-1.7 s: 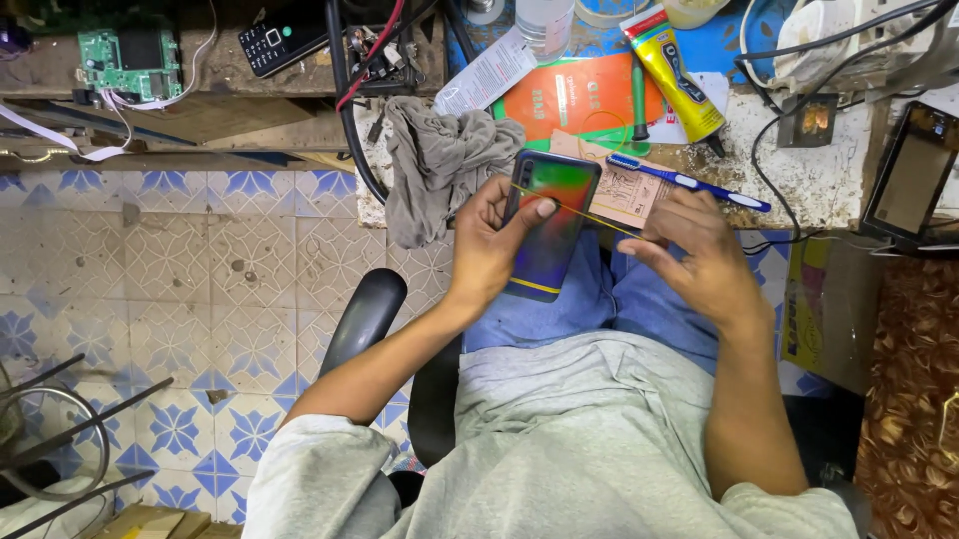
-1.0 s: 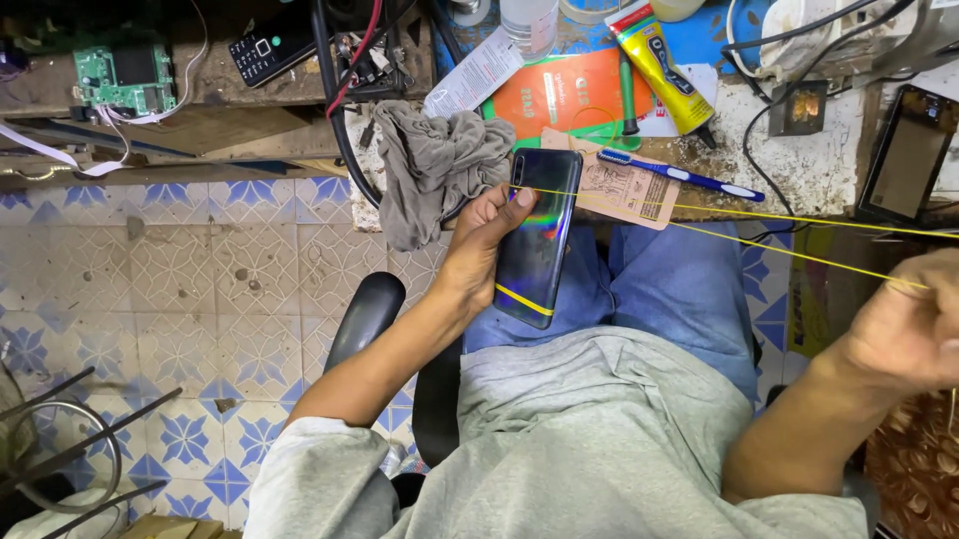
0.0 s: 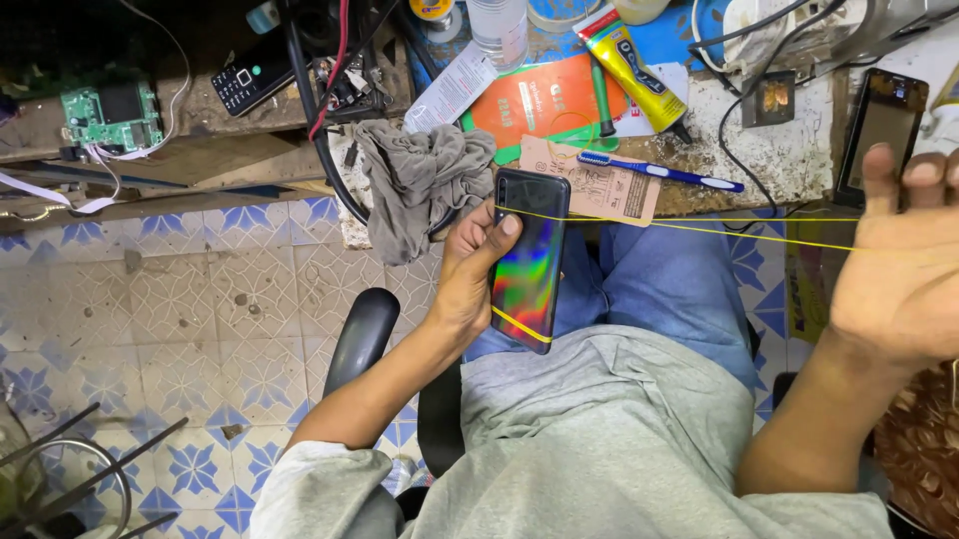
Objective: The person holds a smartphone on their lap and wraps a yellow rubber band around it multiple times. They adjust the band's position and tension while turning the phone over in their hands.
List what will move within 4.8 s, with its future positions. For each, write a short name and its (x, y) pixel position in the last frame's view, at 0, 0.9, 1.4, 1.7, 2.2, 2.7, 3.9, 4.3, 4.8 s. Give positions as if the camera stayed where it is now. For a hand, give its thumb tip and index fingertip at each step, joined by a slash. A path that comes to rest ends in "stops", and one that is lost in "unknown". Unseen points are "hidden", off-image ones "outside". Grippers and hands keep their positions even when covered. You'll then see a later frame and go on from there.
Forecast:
dark iridescent smartphone: (529, 259) (540, 255) (574, 280) (614, 337) (562, 286) (526, 252) (556, 268) (591, 278) (633, 368)
yellow rubber band: (689, 226) (692, 244) (651, 280) (603, 304) (594, 285) (683, 236) (660, 259) (637, 294) (613, 324)
left hand: (519, 222)/(531, 209) (530, 229)/(531, 223) (573, 275)/(568, 258) (615, 352)/(608, 342) (564, 284)/(560, 278) (518, 222)/(529, 217) (543, 251)/(541, 250) (582, 285)/(576, 274) (611, 362)/(615, 356)
right hand: outside (927, 241)/(791, 218) (762, 265)/(670, 227) (561, 316)/(538, 234) (660, 291)/(672, 307) (947, 238)/(909, 287) (841, 270)/(776, 164) (705, 327)/(637, 207) (575, 317)/(550, 284)

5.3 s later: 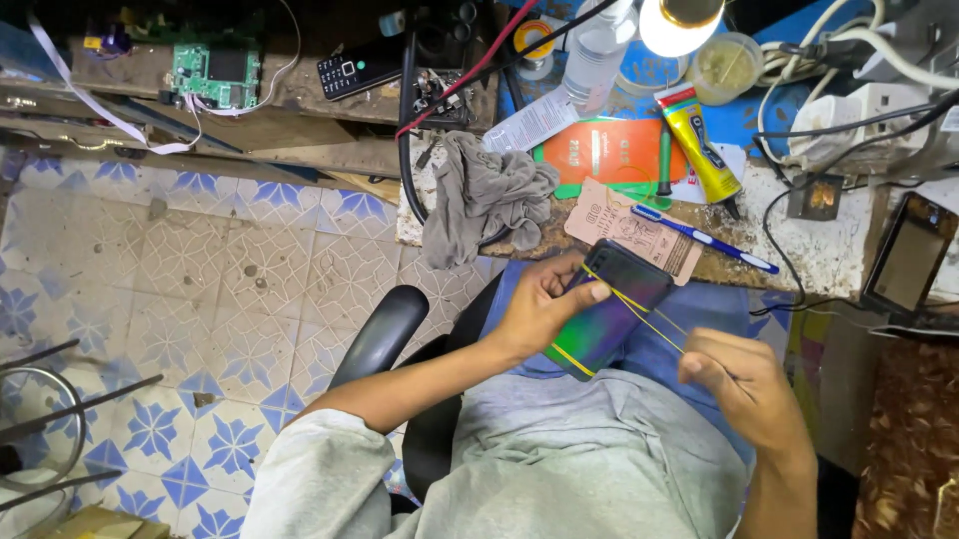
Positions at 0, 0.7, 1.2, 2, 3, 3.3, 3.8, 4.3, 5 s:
dark iridescent smartphone: (605, 308) (599, 299) (642, 312) (623, 327) (601, 298) (602, 301) (606, 291) (616, 271) (622, 281)
yellow rubber band: (637, 311) (657, 292) (675, 334) (635, 316) (607, 259) (607, 266) (611, 264) (627, 242) (630, 263)
left hand: (605, 289)/(605, 285) (590, 273)/(594, 268) (627, 321)/(625, 307) (631, 325)/(619, 292) (618, 299)/(582, 253) (611, 299)/(576, 272) (602, 285)/(581, 254) (599, 298)/(609, 244) (604, 314)/(623, 251)
right hand: (691, 355)/(692, 387) (768, 331)/(781, 276) (689, 357)/(698, 268) (689, 304)/(678, 285) (629, 308)/(608, 292) (631, 308)/(612, 292) (638, 300)/(618, 286) (665, 281)/(687, 259) (670, 284)/(682, 287)

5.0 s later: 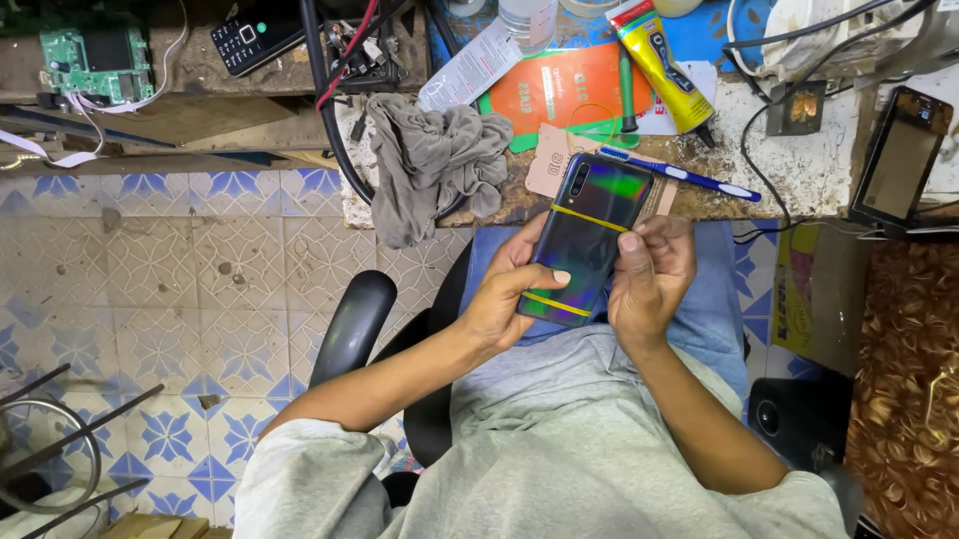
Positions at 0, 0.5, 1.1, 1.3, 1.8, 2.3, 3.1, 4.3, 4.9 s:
dark iridescent smartphone: (584, 240) (565, 216) (562, 250) (561, 253) (562, 250) (571, 253) (570, 263) (565, 252) (565, 257)
yellow rubber band: (590, 219) (568, 203) (567, 226) (563, 237) (563, 241) (572, 245) (566, 257) stops
left hand: (567, 279)/(581, 207) (567, 260)/(545, 193) (572, 262)/(546, 226) (571, 260)/(541, 247) (562, 258)/(529, 256) (563, 267)/(531, 260) (555, 266)/(528, 259) (552, 251)/(518, 243) (550, 255)/(519, 238)
right hand: (636, 234)/(649, 235) (582, 238)/(592, 206) (582, 252)/(576, 227) (580, 255)/(576, 229) (584, 246)/(596, 215) (605, 242)/(622, 222) (610, 247)/(624, 247) (609, 234)/(611, 236) (608, 234)/(609, 241)

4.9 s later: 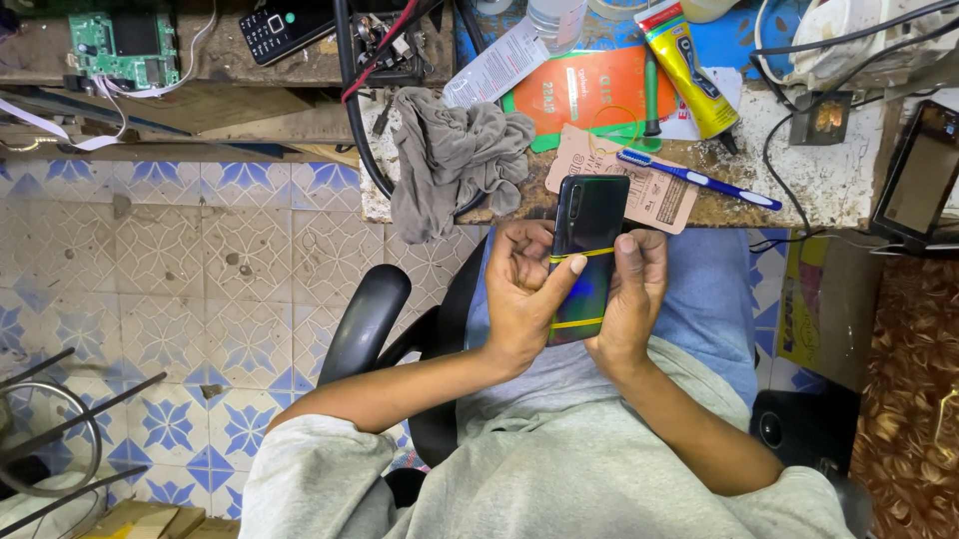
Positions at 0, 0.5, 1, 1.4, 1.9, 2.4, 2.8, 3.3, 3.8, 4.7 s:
dark iridescent smartphone: (586, 259) (588, 259) (606, 240) (610, 248) (604, 256) (603, 256) (602, 256) (597, 255) (590, 258) (573, 261)
yellow rubber band: (587, 253) (591, 256) (607, 233) (611, 240) (604, 247) (602, 247) (601, 247) (597, 246) (589, 250) (579, 255)
left hand: (573, 256)/(542, 239) (573, 253)/(543, 238) (569, 243)/(566, 206) (594, 248)/(605, 207) (592, 257)/(599, 209) (581, 243)/(591, 205) (585, 236)/(588, 202) (580, 243)/(583, 202) (566, 225)/(561, 172) (571, 224)/(574, 205)
right hand: (630, 238)/(630, 246) (630, 248)/(625, 270) (636, 235)/(646, 207) (635, 237)/(635, 206) (628, 243)/(626, 216) (626, 241)/(626, 213) (624, 244)/(625, 216) (630, 242)/(630, 217) (633, 240)/(641, 238) (615, 249)/(623, 231)

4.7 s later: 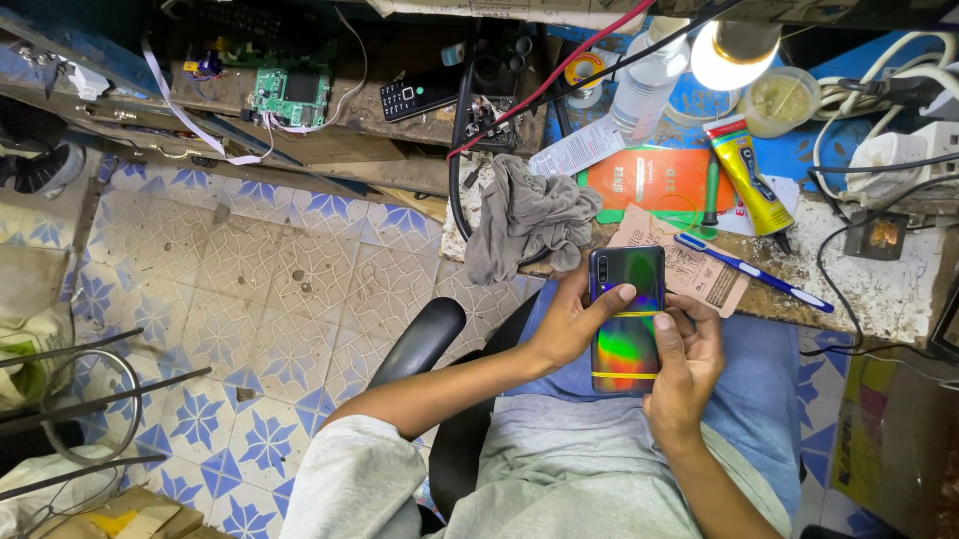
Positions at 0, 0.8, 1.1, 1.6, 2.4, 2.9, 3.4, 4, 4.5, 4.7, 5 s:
dark iridescent smartphone: (626, 319) (626, 320) (628, 320) (626, 320) (626, 323) (626, 322) (626, 322) (622, 321) (595, 290) (597, 298) (596, 304)
yellow rubber band: (632, 314) (632, 314) (634, 314) (632, 314) (632, 315) (632, 315) (632, 316) (633, 316) (600, 284) (602, 290) (602, 295)
yellow rubber band: (676, 210) (676, 210) (676, 210) (676, 210) (676, 210) (676, 210) (676, 210) (676, 210) (676, 210) (672, 220) (668, 232)
left hand: (630, 283)/(634, 268) (632, 279)/(636, 267) (632, 278)/(637, 268) (631, 280)/(637, 266) (631, 281)/(634, 275) (635, 282)/(635, 274) (633, 282)/(634, 275) (654, 291)/(650, 291) (602, 255)/(620, 254) (609, 260)/(628, 258) (605, 270)/(624, 267)
right hand: (667, 315)/(676, 301) (669, 315)/(676, 301) (671, 315)/(677, 305) (671, 315)/(678, 309) (672, 316)/(680, 313) (672, 315)/(679, 312) (670, 316)/(678, 312) (665, 316)/(676, 314) (678, 255)/(692, 230) (663, 240)/(667, 225) (664, 232)/(667, 229)

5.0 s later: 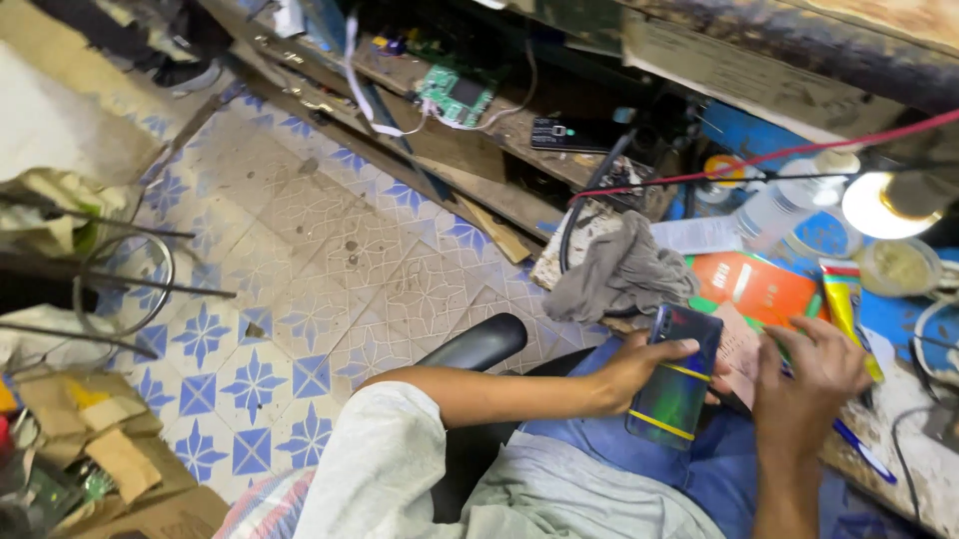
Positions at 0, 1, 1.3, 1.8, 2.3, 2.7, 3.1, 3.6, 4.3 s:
dark iridescent smartphone: (674, 376) (703, 393) (709, 397) (703, 387) (691, 369) (696, 406) (708, 382) (710, 393) (706, 392)
yellow rubber band: (776, 338) (733, 376) (743, 377) (743, 362) (746, 373) (749, 382) (732, 369) (739, 374) (738, 364)
left hand: (698, 347)/(712, 353) (732, 419)/(743, 387) (733, 415)/(751, 380) (733, 391)/(740, 392) (721, 360)/(734, 357) (725, 419)/(727, 412) (718, 404)/(738, 342) (717, 414)/(748, 360) (714, 407)/(745, 363)
right hand: (763, 336)/(768, 334) (750, 379)/(748, 366) (755, 386)/(748, 363) (757, 369)/(756, 363) unknown

